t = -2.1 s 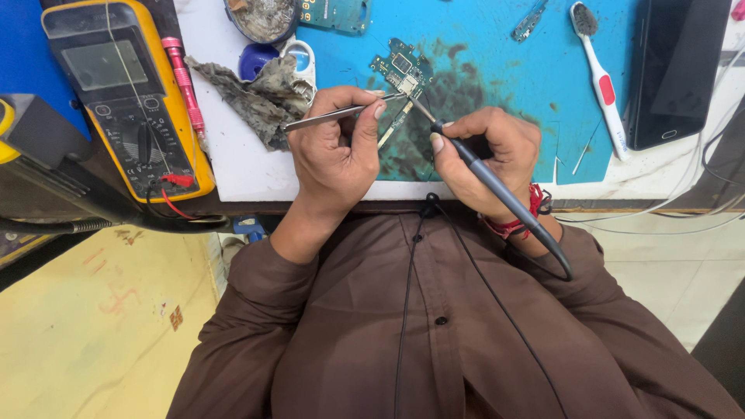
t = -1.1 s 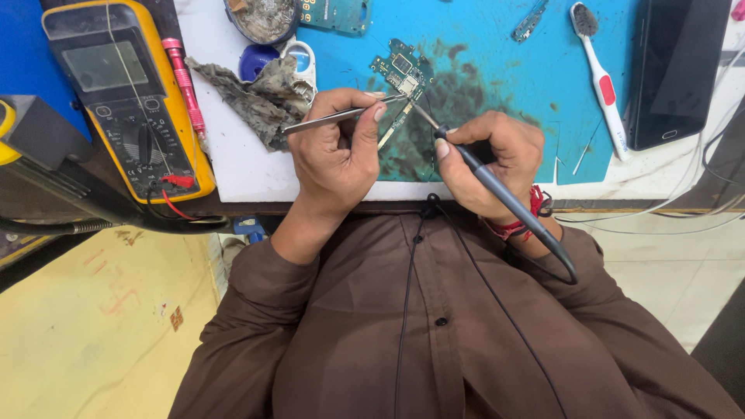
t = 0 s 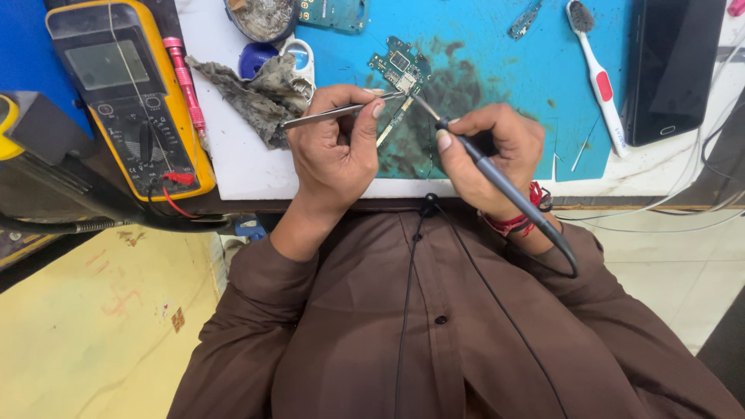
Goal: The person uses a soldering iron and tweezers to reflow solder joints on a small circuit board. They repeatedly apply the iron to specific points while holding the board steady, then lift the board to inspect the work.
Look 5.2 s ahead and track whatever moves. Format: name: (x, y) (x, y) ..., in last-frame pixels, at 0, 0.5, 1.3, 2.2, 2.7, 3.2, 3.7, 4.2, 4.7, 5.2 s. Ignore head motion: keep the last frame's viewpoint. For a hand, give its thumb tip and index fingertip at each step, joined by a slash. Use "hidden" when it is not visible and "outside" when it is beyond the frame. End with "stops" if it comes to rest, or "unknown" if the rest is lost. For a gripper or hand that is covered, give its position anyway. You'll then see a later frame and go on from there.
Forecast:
grey soldering iron: (492, 172) (503, 181) (470, 200) (457, 162) (456, 148) (450, 142) (446, 146) (489, 147) (489, 183) (485, 182)
metal tweezers: (338, 111) (328, 114) (298, 172) (326, 147) (299, 148) (311, 147) (308, 144) (326, 132) (345, 126) (354, 127)
small green circuit board with long narrow arm: (405, 83) (405, 83) (405, 83) (411, 41) (398, 44) (368, 49) (384, 40) (375, 32) stops
left hand: (378, 100)/(368, 95) (369, 104)/(357, 93) (328, 156)/(318, 149) (364, 142)/(356, 132) (336, 137)/(324, 125) (348, 137)/(334, 125) (347, 133)/(331, 122) (365, 125)/(354, 113) (382, 117)/(375, 110) (387, 117)/(381, 107)
right hand: (446, 132)/(461, 128) (461, 133)/(476, 126) (420, 163)/(432, 150) (424, 128)/(435, 90) (428, 119)/(446, 80) (417, 110)/(437, 76) (414, 109)/(438, 78) (458, 115)/(492, 74) (450, 145)/(467, 138) (440, 142)/(453, 135)

